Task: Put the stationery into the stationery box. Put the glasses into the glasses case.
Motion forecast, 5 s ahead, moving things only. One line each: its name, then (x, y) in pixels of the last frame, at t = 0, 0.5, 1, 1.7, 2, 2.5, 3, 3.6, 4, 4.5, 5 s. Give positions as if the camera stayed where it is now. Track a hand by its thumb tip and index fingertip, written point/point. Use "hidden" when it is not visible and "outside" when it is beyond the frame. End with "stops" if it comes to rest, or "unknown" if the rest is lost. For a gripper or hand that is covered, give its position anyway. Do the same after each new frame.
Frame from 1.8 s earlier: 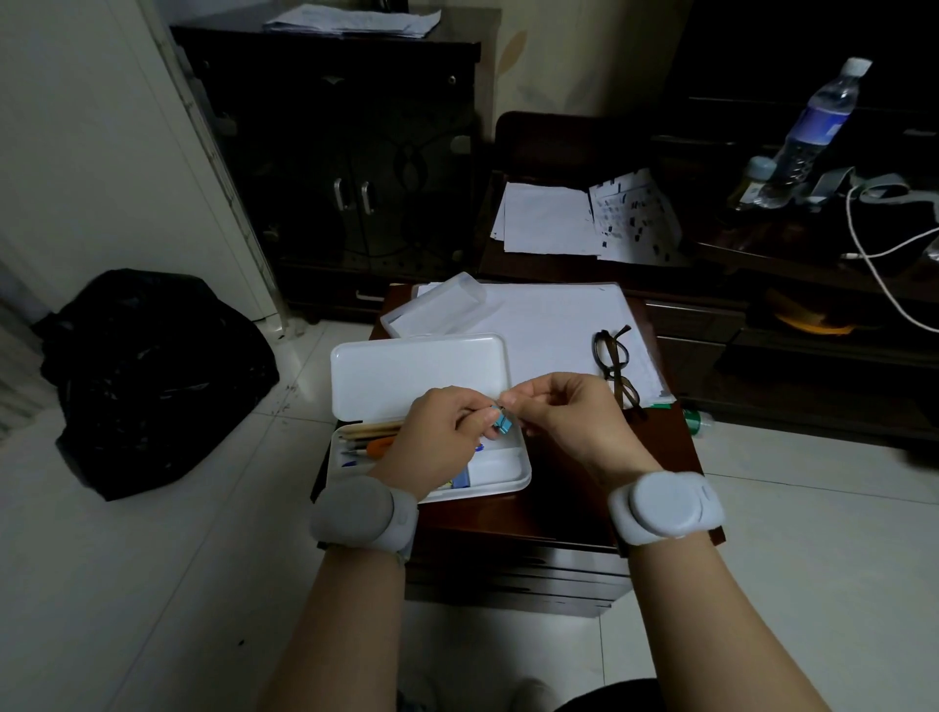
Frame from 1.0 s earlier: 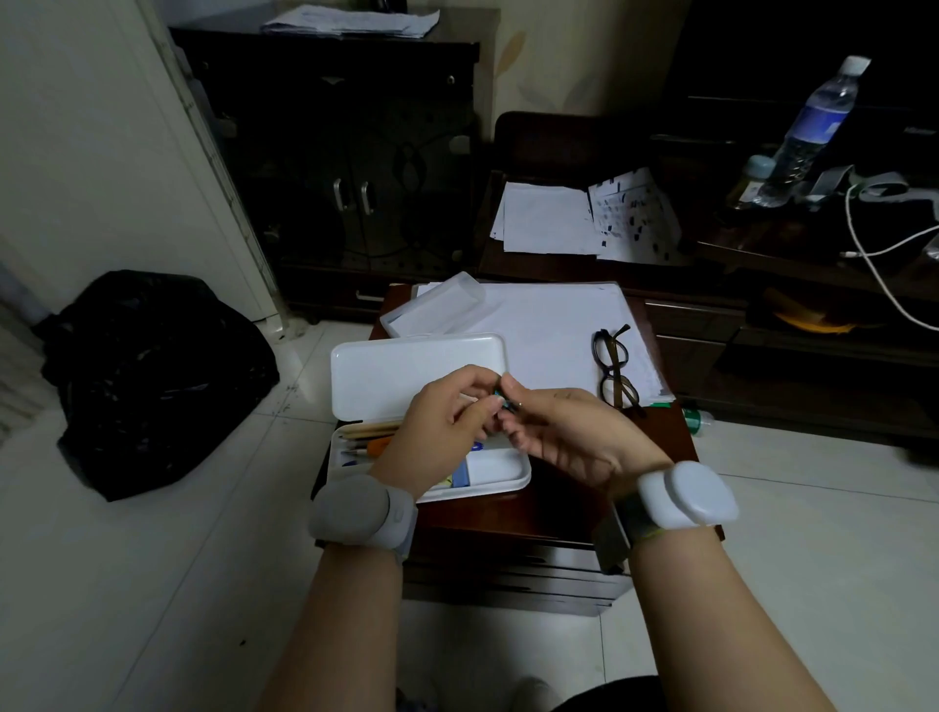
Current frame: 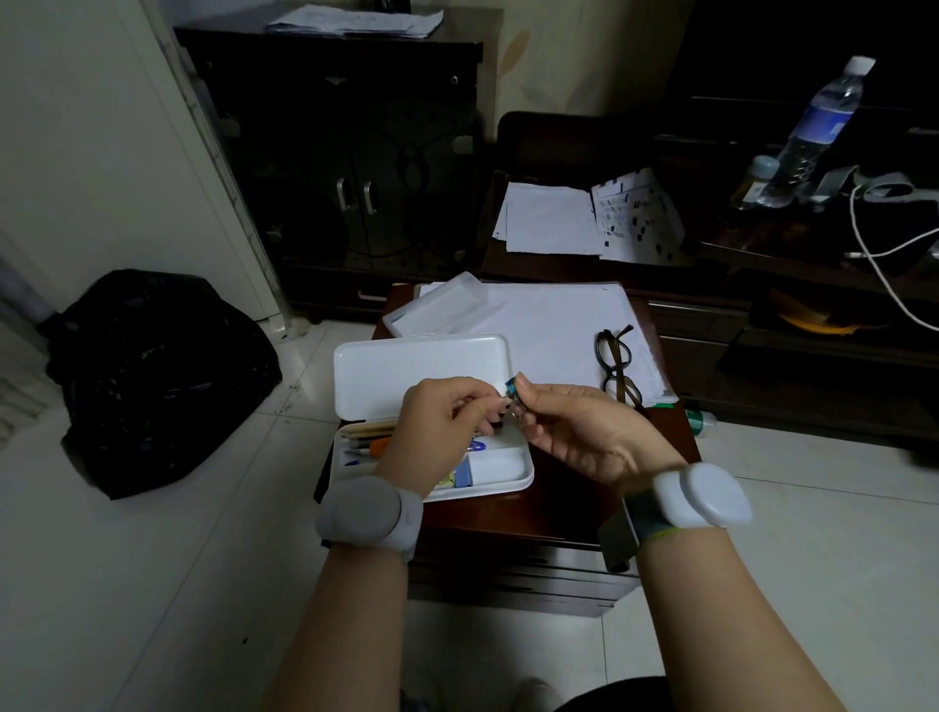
teal binder clip: (511, 392) (504, 393) (488, 413) (394, 483) (391, 488) (392, 486) (392, 486) (392, 486) (392, 486) hidden hidden
white stationery box: (428, 418) (428, 418) (428, 418) (428, 418) (428, 418) (428, 418) (427, 421) (438, 428) (440, 453) (445, 461) (443, 462)
left hand: (489, 396)/(501, 404) (469, 389)/(485, 408) (456, 380)/(457, 391) (360, 365)/(368, 376) (362, 366)/(368, 379) (340, 377)/(328, 371) (349, 367)/(350, 379) (317, 335)/(332, 368) (352, 378)/(360, 404) (408, 423)/(386, 404) (421, 434)/(390, 395)
right hand: (510, 382)/(506, 396) (507, 372)/(501, 367) (481, 393)/(485, 400) (373, 465)/(386, 465) (367, 469)/(382, 473) (445, 387)/(447, 392) (494, 369)/(526, 350) (523, 332)/(517, 339) (516, 372)/(532, 387) (463, 438)/(493, 399) (458, 445)/(483, 398)

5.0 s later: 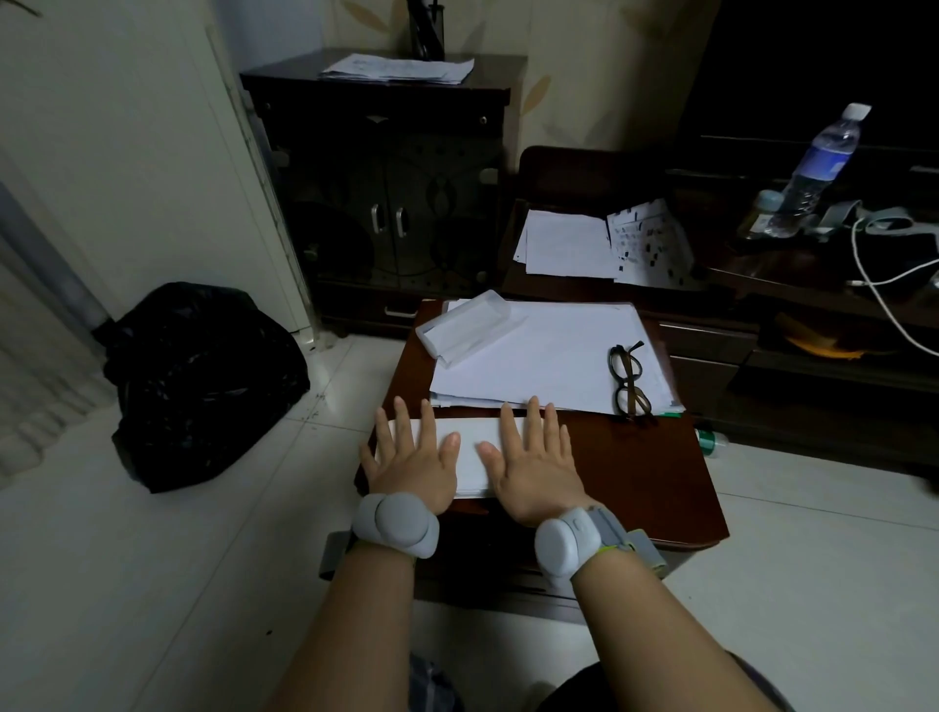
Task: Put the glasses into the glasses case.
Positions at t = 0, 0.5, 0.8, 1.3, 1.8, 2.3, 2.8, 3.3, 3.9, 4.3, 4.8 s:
translucent glasses case: (465, 327) (465, 327) (465, 327) (465, 325) (462, 334) (476, 358) (477, 370) (480, 381) stops
dark-framed glasses: (628, 382) (628, 382) (628, 382) (628, 382) (628, 382) (628, 382) (628, 382) (628, 382) (627, 377) (591, 377) (585, 385)
left hand: (451, 429)/(423, 395) (455, 427)/(389, 392) (433, 415)/(377, 392) (412, 368)/(416, 374) (412, 364)/(414, 369) (421, 360)/(409, 350) (445, 360)/(456, 373) (463, 373)/(467, 372) (458, 375)/(458, 370) stops
right hand: (484, 439)/(506, 401) (461, 494)/(497, 400) (457, 488)/(493, 397) (462, 338)/(458, 335) (466, 336)/(468, 359) (522, 356)/(519, 344) (528, 353)/(527, 344) (529, 360)/(530, 353) (621, 386)/(634, 376) (623, 383)/(601, 370) (613, 356)/(636, 379)

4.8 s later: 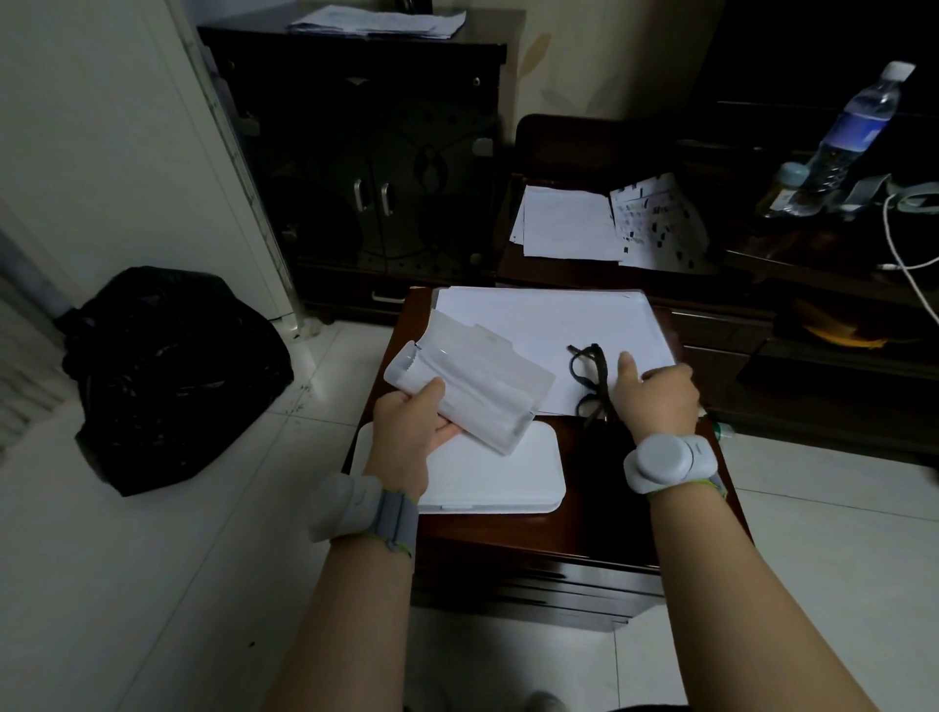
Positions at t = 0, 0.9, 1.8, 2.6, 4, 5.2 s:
dark-framed glasses: (593, 386) (582, 320) (493, 377) (485, 387) (479, 396) (481, 396)
left hand: (446, 382)/(446, 375) (451, 380)/(453, 382) (456, 379)/(460, 383) (461, 379)/(467, 382) stops
right hand: (626, 354)/(651, 380) (584, 308)/(590, 303) (490, 367)/(494, 363) (484, 374)/(490, 375) (472, 396)/(475, 388) (521, 337)/(502, 374)

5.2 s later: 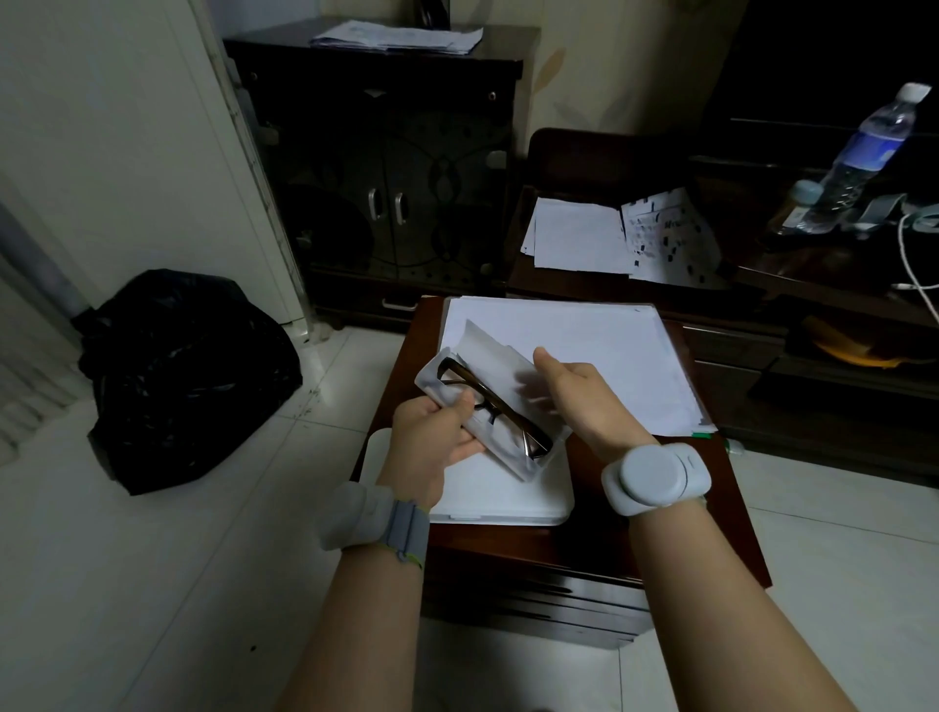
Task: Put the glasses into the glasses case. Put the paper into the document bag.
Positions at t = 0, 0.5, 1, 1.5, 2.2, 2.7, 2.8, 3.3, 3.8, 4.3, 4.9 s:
translucent glasses case: (491, 407) (488, 407) (488, 409) (491, 408) (488, 407) (486, 408) (485, 406) (473, 398) (463, 441) (461, 448) (467, 452)
left hand: (473, 392)/(481, 394) (474, 391)/(485, 395) (468, 400)/(480, 401) (460, 396)/(475, 402) (480, 393)/(483, 401) (480, 392)/(483, 401) (478, 392)/(482, 399) (447, 372)/(423, 369) (408, 399)/(396, 433) (405, 419)/(369, 436) (410, 424)/(369, 418)
right hand: (533, 349)/(512, 385) (504, 374)/(499, 409) (491, 391)/(486, 384) (490, 392)/(494, 377) (485, 394)/(490, 372) (483, 396)/(488, 375) (483, 396)/(488, 377) (508, 385)/(515, 400) (483, 422)/(526, 421) (481, 431)/(531, 419) (483, 438)/(538, 416)

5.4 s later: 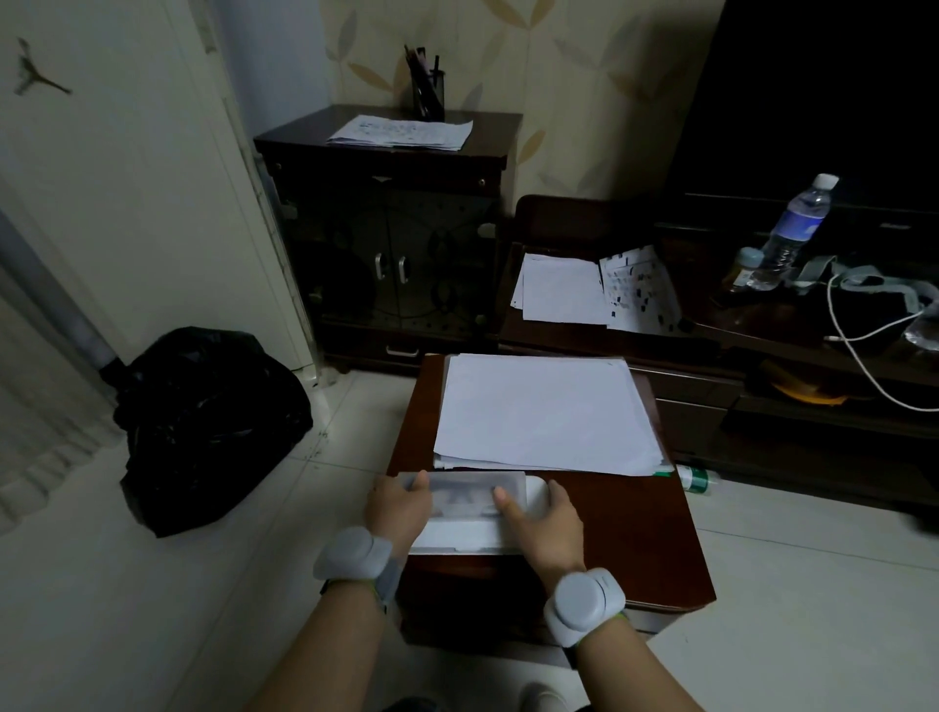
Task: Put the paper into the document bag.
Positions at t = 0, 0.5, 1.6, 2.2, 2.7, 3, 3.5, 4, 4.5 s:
white stationery box: (469, 521) (469, 521) (474, 513) (491, 420) (498, 412) (502, 409) (494, 401) (501, 365) (502, 373)
translucent glasses case: (465, 493) (472, 497) (473, 491) (494, 399) (499, 389) (504, 387) (496, 378) (504, 349) (505, 358)
stack of white paper: (544, 413) (544, 413) (545, 409) (545, 465) (539, 477) stops
left hand: (420, 470)/(392, 486) (496, 514)/(434, 433) (462, 541)/(469, 476) (485, 447)/(487, 384) (488, 440)/(488, 377) (492, 438)/(491, 375) (488, 428)/(484, 366) (494, 390)/(498, 343) (498, 396)/(497, 352)
right hand: (496, 488)/(548, 480) (581, 470)/(576, 474) (564, 463)/(560, 461) (551, 527)/(558, 539) (560, 514)/(553, 552) (549, 504)/(557, 541) (550, 442)/(540, 454) (543, 386)/(556, 351) (545, 395)/(550, 363)

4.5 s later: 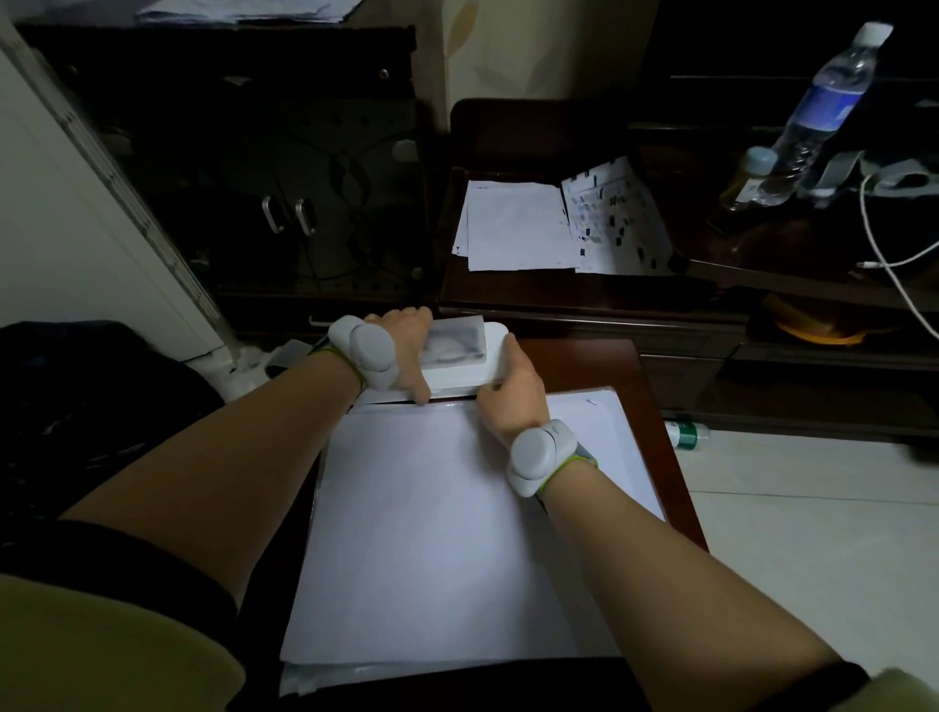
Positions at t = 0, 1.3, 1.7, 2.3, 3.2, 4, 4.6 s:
white stationery box: (433, 364) (418, 395) stops
translucent glasses case: (434, 341) (410, 370) stops
stack of white paper: (469, 521) (469, 521) (469, 521) (469, 521) (493, 508) (486, 505) (463, 509)
translucent document bag: hidden hidden hidden hidden (523, 635) (529, 584) (578, 662)
left hand: (428, 399)/(425, 331) (467, 634)/(451, 545) (470, 680)/(452, 561) (426, 663)/(405, 588) (380, 583)/(389, 585) (380, 546)/(366, 585) (336, 538)/(322, 576)
right hand: (495, 390)/(501, 340) (485, 658)/(504, 550) (498, 661)/(497, 573) (486, 667)/(518, 617) outside/(510, 675) (560, 628)/(510, 589) (678, 550)/(607, 505)

